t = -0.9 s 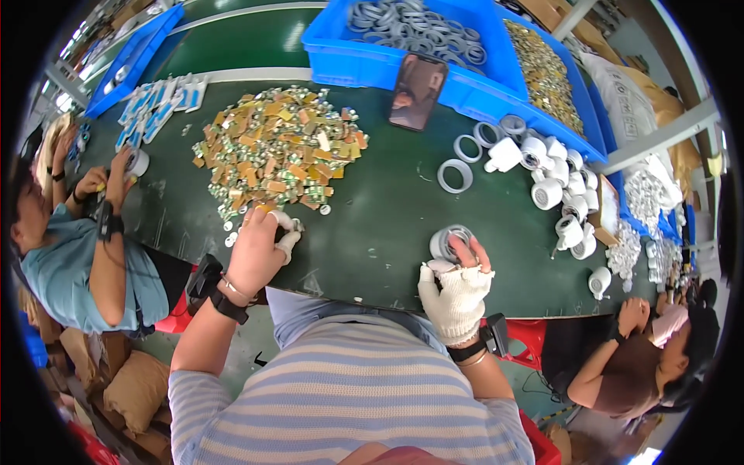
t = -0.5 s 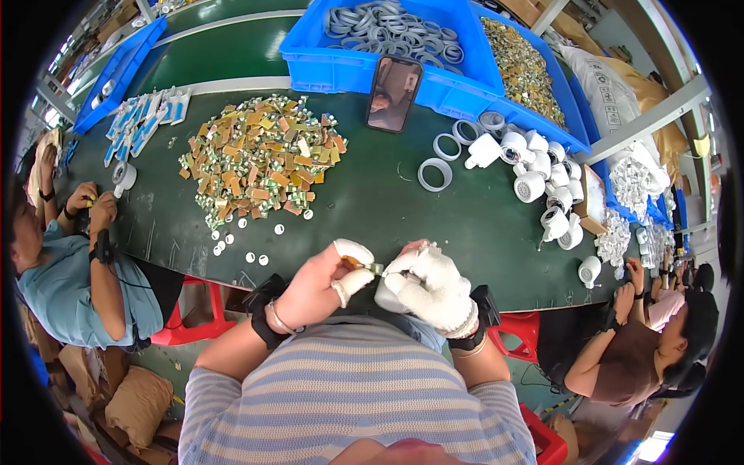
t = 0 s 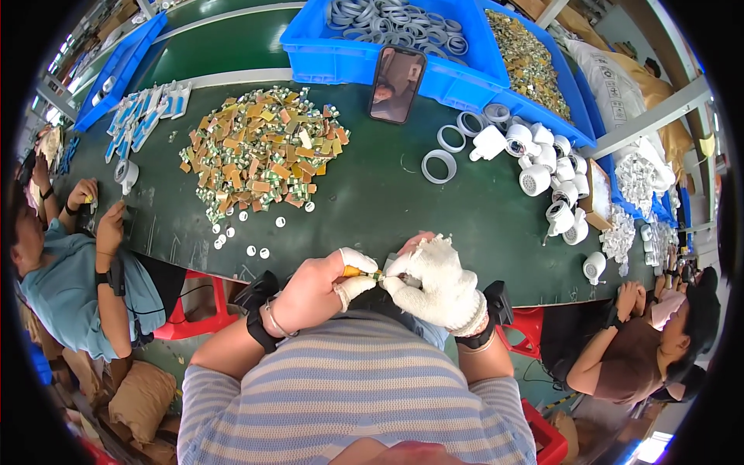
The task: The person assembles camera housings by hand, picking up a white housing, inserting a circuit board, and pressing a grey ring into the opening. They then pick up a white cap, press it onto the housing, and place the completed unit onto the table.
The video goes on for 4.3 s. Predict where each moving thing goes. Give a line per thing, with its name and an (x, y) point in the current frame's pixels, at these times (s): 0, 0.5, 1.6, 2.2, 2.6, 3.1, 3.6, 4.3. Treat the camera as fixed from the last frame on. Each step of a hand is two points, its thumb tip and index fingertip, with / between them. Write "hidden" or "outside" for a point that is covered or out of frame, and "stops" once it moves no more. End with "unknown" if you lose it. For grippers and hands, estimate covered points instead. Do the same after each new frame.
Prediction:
white camera housing with grey rim: (401, 267) (396, 263) (169, 197) (168, 142) stops
white camera housing: (559, 217) (559, 217) (571, 226) (351, 245) (322, 261) (353, 292) (355, 239) (368, 250)
grey plastic ring: (438, 165) (438, 165) (438, 165) (438, 165) (433, 190) (387, 272) (385, 264) (377, 273)
grey plastic ring: (438, 169) (438, 169) (438, 169) (438, 169) (433, 194) (433, 187) stops
left hand: (367, 286)/(370, 265) (366, 285)/(366, 267) (163, 201)/(161, 194) (330, 231)/(350, 214) (330, 267)/(329, 215) (358, 314)/(383, 271) (352, 273)/(351, 203) (376, 305)/(360, 213)
right hand: (394, 279)/(395, 278) (390, 281)/(393, 275) (560, 207)/(577, 211) (417, 210)/(421, 186) (443, 216)/(441, 207) (416, 280)/(403, 277) (419, 278)/(394, 265) (400, 282)/(400, 262)

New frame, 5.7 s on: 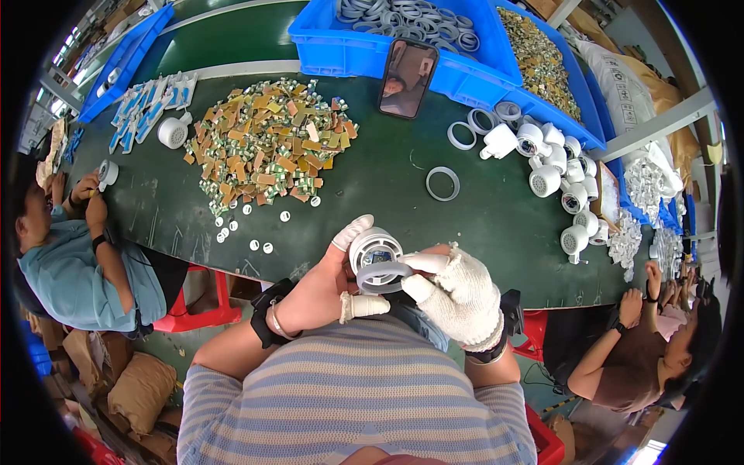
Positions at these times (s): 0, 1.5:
white camera housing: (375, 255) (457, 237)
grey plastic ring: (384, 276) (464, 228)
left hand: (380, 311)/(369, 218) (307, 204)/(303, 193)
right hand: (406, 285)/(406, 264) (437, 261)/(438, 246)

